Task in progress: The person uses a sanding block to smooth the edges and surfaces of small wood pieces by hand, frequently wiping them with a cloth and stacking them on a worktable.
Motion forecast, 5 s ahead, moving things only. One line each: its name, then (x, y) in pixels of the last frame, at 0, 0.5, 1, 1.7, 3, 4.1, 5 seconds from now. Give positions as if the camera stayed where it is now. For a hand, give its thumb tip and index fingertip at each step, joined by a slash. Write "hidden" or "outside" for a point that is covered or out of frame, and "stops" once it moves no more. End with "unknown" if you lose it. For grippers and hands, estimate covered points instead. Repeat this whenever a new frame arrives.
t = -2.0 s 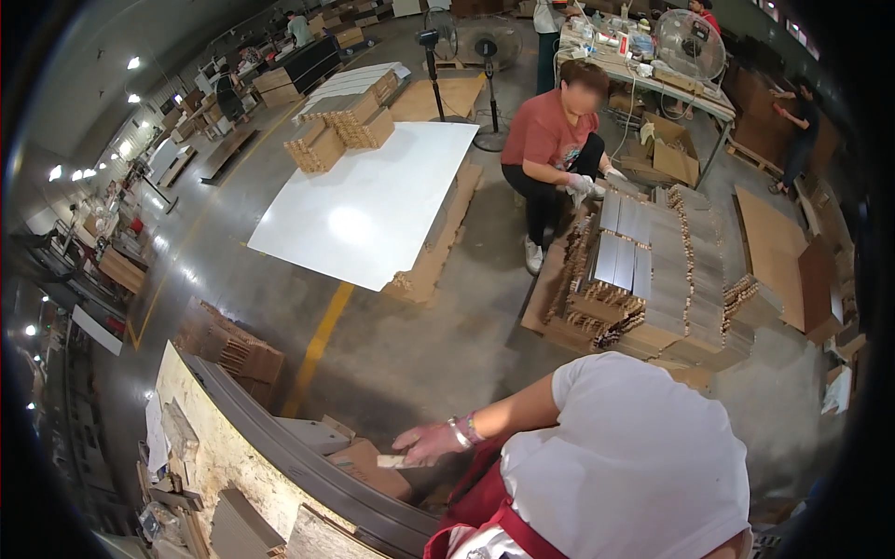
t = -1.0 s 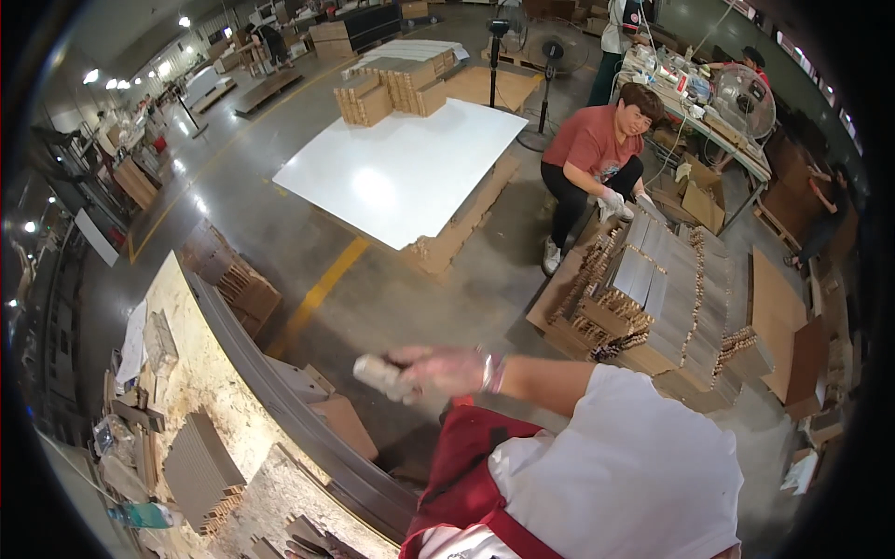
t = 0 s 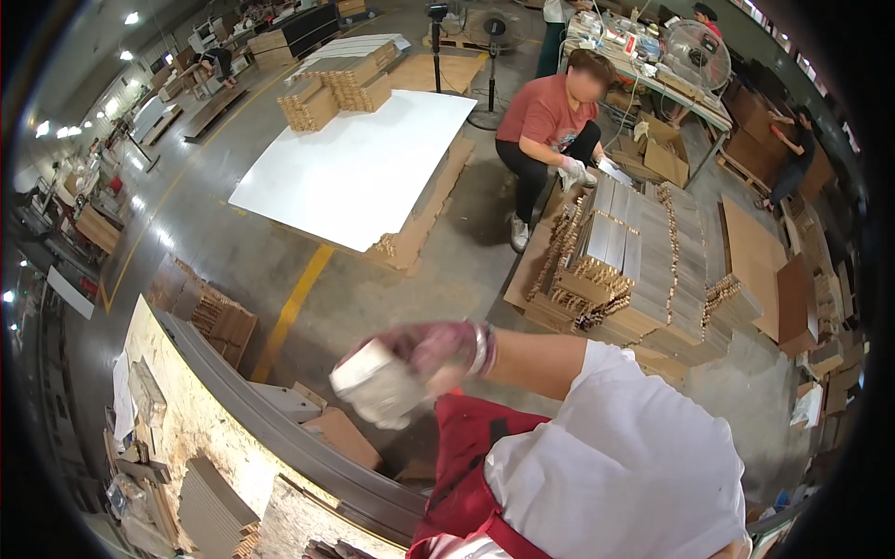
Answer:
pale sanding block: (375, 386) (324, 448) (362, 481) (371, 474) (350, 507) (343, 494) (317, 541)
left hand: (341, 545)/(313, 552) (341, 545)/(318, 545) (345, 544)/(316, 542) (340, 546)/(314, 545) (346, 553)/(318, 553) (362, 552)/(327, 548) outside
right hand: (418, 370)/(342, 378) (339, 448)/(314, 446) (374, 482)/(357, 483) (386, 473)/(358, 469) (360, 508)/(338, 509) (350, 492)/(333, 490) (313, 541)/(307, 537)

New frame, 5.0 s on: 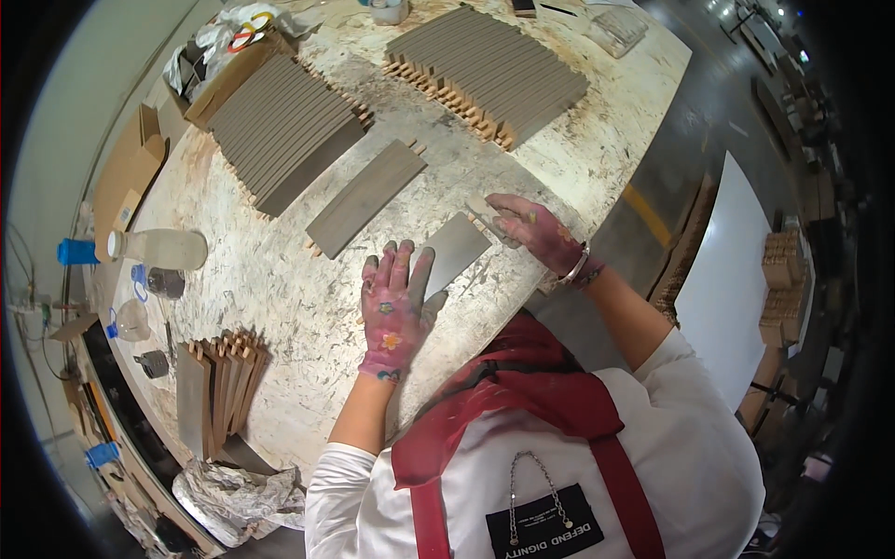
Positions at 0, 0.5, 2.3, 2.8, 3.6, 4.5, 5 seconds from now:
pale sanding block: (489, 219) (511, 250) (525, 191) (432, 195) (394, 310) (359, 317) (390, 189)
grey wood slat with dowels: (447, 254) (439, 259) (423, 272) (400, 248) (398, 254) (401, 271) (399, 275)
left hand: (440, 293)/(427, 254) (438, 292)/(427, 252) (397, 322)/(382, 287) (398, 288)/(387, 251) (376, 268)/(386, 241) (454, 278)/(444, 256) (389, 328)/(341, 303)
right hand: (499, 221)/(490, 202) (520, 256)/(514, 231) (538, 201)/(532, 176) (441, 201)/(438, 178) (414, 310)/(394, 301) (388, 315)/(362, 310) (393, 205)/(387, 176)

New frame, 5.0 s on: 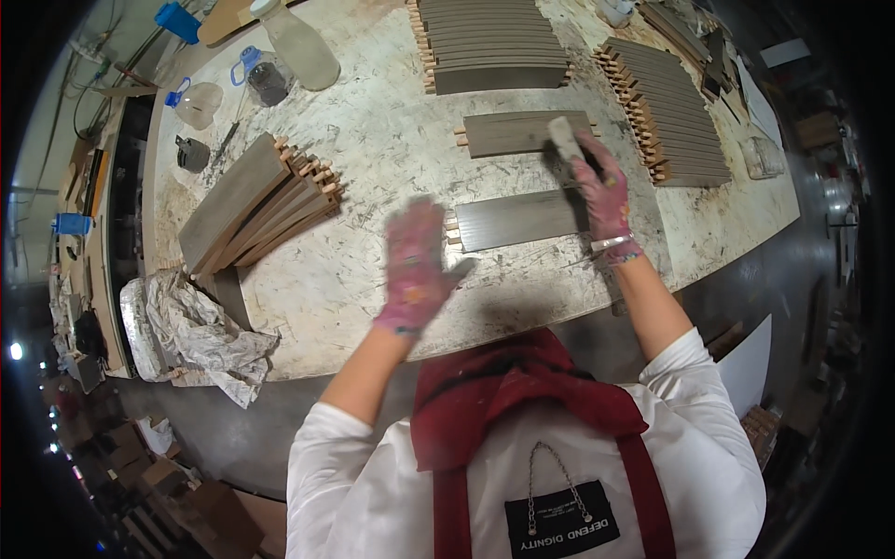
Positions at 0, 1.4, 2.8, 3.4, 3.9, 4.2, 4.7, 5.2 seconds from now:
pale sanding block: (566, 144) (582, 290) (640, 365) (635, 369) (629, 367) (628, 368) (625, 361) (653, 399)
grey wood slat with dowels: (524, 133) (536, 128) hidden hidden hidden hidden hidden (583, 212)
left hand: (476, 260)/(451, 209) (510, 199)/(529, 150) (582, 207)/(618, 182) (606, 257)/(639, 222) (592, 253)/(618, 205) (597, 262)/(627, 217) (607, 281)/(634, 235) (589, 247)/(617, 206)
right hand: (563, 158)/(567, 133) (581, 310)/(591, 279) (636, 380)/(637, 364) (631, 382)/(636, 368) (626, 385)/(627, 366) (625, 384)/(625, 366) (623, 378)/(627, 360) (649, 408)/(656, 395)

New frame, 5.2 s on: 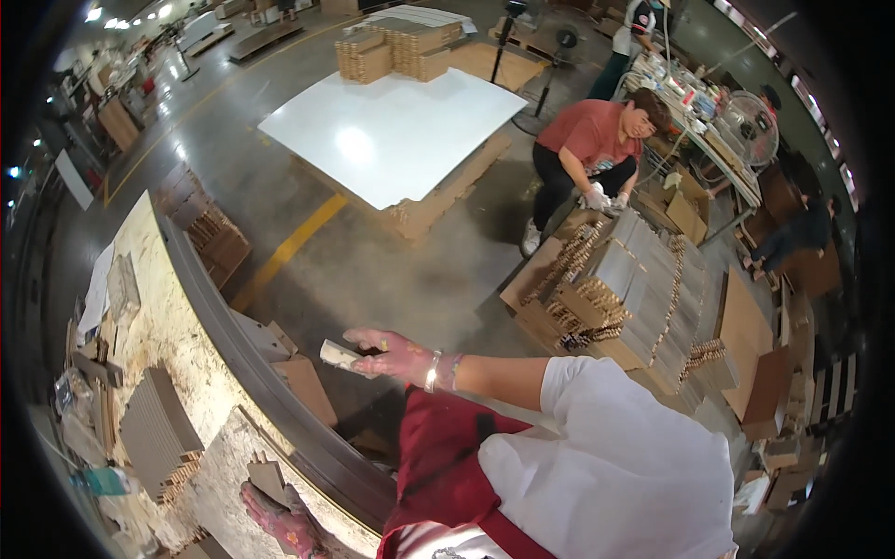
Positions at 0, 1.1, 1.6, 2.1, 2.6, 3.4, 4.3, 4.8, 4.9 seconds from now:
pale sanding block: (344, 358) (313, 372) (312, 415) (313, 425) (308, 430) (293, 419) (306, 416) (308, 426) (297, 427)
left hand: (287, 494)/(248, 491) (292, 488)/(253, 485) (287, 491)/(257, 489) (286, 490)/(256, 489) (289, 491)/(255, 488) (290, 495)/(256, 482) (282, 506)/(252, 499) (294, 510)/(264, 501) (293, 510)/(265, 501)
right hand: (350, 369)/(343, 341) (326, 382)/(315, 355) (323, 424)/(311, 403) (324, 434)/(312, 413) (319, 437)/(306, 414) (305, 426)/(295, 411) (315, 427)/(303, 401) (315, 437)/(303, 411) (309, 437)/(296, 411)

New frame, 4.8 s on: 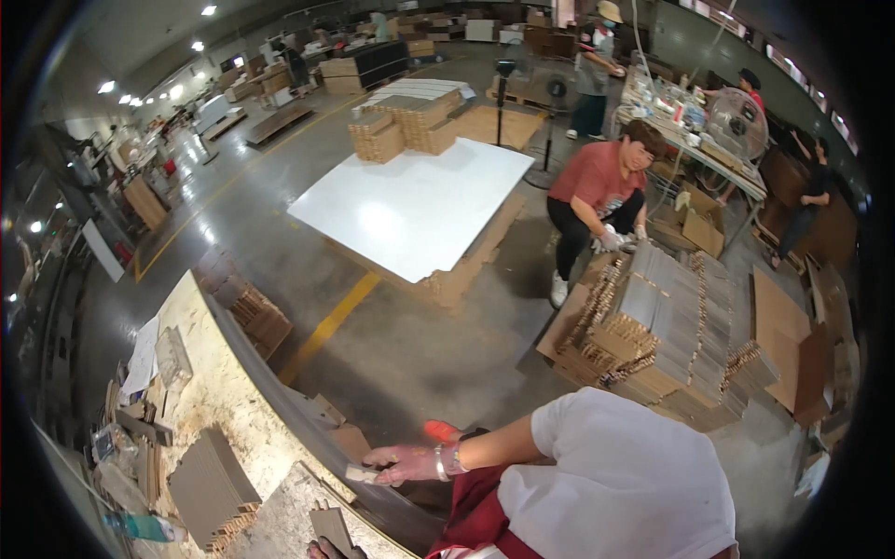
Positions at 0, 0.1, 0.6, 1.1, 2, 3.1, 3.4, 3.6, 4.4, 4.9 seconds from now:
pale sanding block: (366, 474) (357, 475) (344, 474) (334, 457) (362, 504) outside (294, 543) outside (305, 480) (287, 530)
grey wood slat with dowels: (333, 532) (333, 531) (335, 535) (335, 550) outside outside outside outside outside outside
left hand: (352, 550)/(323, 543) (352, 550)/(324, 543) (353, 549)/(327, 540) (362, 552)/(323, 552) (370, 549)/(333, 549) (371, 522)/(344, 529) outside outside outside outside
right hand: (374, 482)/(362, 462) (369, 482)/(355, 462) (357, 482)/(343, 465) (358, 467)/(341, 451) (366, 499)/(342, 493) outside (305, 554)/(288, 548) outside (311, 480)/(297, 472) (296, 534)/(284, 525)

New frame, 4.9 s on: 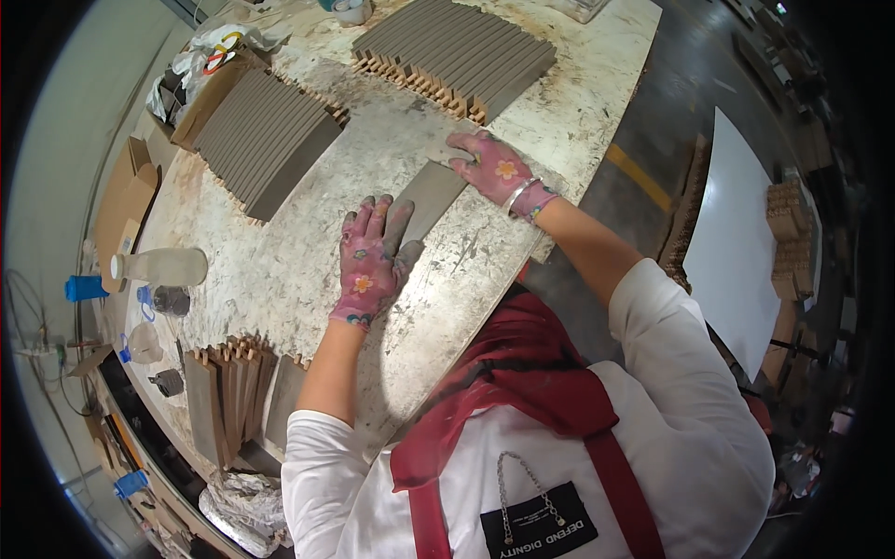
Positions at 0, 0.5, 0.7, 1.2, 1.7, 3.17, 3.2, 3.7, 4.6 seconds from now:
pale sanding block: (454, 148) (420, 263) (395, 280) (494, 150) (358, 255) (395, 223) (398, 224) (442, 211) (436, 164)
grey wood slat with dowels: (417, 212) (412, 217) (416, 215) (413, 219) (423, 241) (289, 395) (290, 394) (284, 405) (284, 405)
grey wood slat with dowels: hidden hidden hidden hidden hidden hidden hidden (313, 323) (387, 222)
left hand: (417, 242)/(405, 205) (398, 217)/(402, 186) (399, 215)/(407, 186) (456, 245)/(438, 195) (473, 256)/(450, 215) (308, 413)/(267, 387) (307, 412)/(267, 387) (321, 317)/(283, 283) (393, 255)/(364, 214)
right hand: (457, 163)/(458, 143) (444, 265)/(422, 252) (417, 280)/(393, 279) (513, 168)/(495, 143) (382, 250)/(360, 250) (416, 236)/(401, 194) (419, 236)/(405, 195) (461, 220)/(450, 193) (448, 171)/(446, 149)

